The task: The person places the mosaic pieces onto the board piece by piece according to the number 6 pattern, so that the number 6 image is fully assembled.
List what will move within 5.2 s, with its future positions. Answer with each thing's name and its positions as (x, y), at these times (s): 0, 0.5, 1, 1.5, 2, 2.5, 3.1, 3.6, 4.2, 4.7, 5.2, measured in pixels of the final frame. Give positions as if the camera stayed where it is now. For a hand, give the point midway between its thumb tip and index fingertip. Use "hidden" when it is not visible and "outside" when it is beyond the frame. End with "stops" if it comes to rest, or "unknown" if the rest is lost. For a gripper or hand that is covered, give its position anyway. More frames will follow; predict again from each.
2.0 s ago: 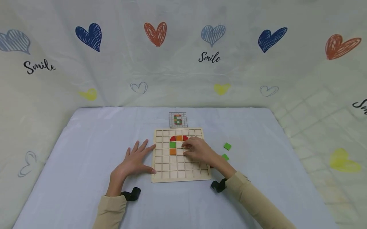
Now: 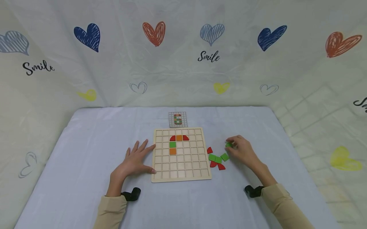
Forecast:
green square tile: (228, 146) (228, 145) (227, 145) (219, 143) (207, 143) (195, 145) (186, 149) (181, 151) stops
right hand: (231, 146) (232, 146) (230, 146) (224, 143) (212, 143) (201, 147) (190, 151) (186, 152) (184, 152) (188, 151) (197, 149)

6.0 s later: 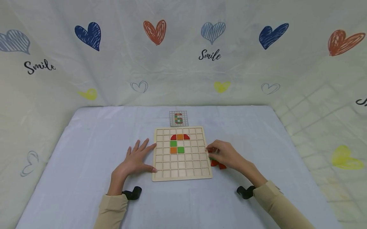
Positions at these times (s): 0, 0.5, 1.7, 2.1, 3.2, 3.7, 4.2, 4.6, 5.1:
red quarter-circle tile: (210, 150) (210, 149) (212, 147) (210, 145) (197, 146) (190, 148) (187, 150) stops
right hand: (213, 153) (215, 150) (214, 149) (213, 148) (200, 147) (193, 148) (190, 149) stops

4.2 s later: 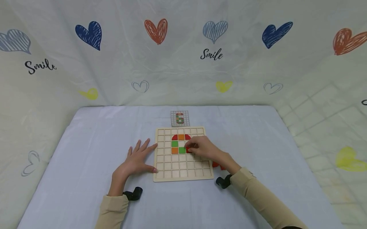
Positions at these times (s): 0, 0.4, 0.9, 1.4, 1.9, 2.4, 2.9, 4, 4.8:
green square tile: (221, 160) (221, 160) (221, 160) (221, 160) (221, 160) (221, 160) (221, 160) (223, 158) (216, 153)
right hand: (191, 149) (193, 149) (192, 150) (193, 149) (204, 148) (213, 152) (218, 156) (224, 159) (221, 154)

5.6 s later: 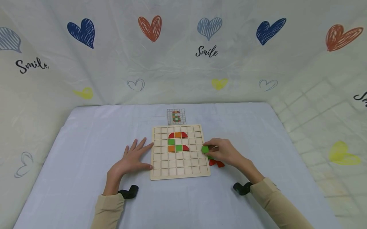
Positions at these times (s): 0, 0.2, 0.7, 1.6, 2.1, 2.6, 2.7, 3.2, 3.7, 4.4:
green square tile: (205, 149) (203, 150) (195, 152) (186, 154) stops
right hand: (209, 152) (207, 152) (199, 154) (191, 156) (193, 156) (203, 156) (206, 156) (216, 161) (217, 164) (214, 164)

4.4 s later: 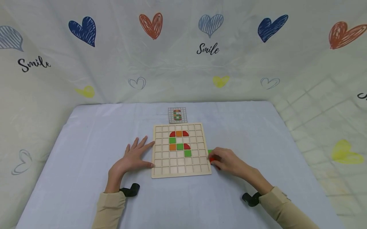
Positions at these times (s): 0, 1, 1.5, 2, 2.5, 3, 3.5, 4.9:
red quarter-circle tile: (212, 159) (200, 156) (193, 158) (189, 160) stops
right hand: (215, 162) (202, 159) (194, 160) (192, 160) (191, 160) (196, 160) (209, 158) (228, 154)

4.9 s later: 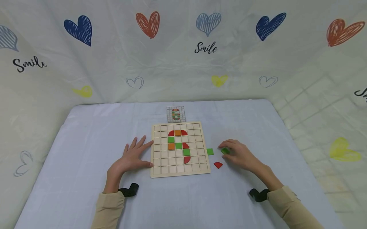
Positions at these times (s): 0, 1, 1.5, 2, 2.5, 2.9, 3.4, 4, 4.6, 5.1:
green square tile: (225, 151) (225, 149) (223, 150) (221, 148) (214, 148) (207, 149) (199, 151) (187, 157) (179, 160) (179, 160)
right hand: (226, 153) (228, 152) (227, 151) (224, 150) (218, 150) (211, 151) (203, 153) (190, 159) (183, 162) (184, 162)

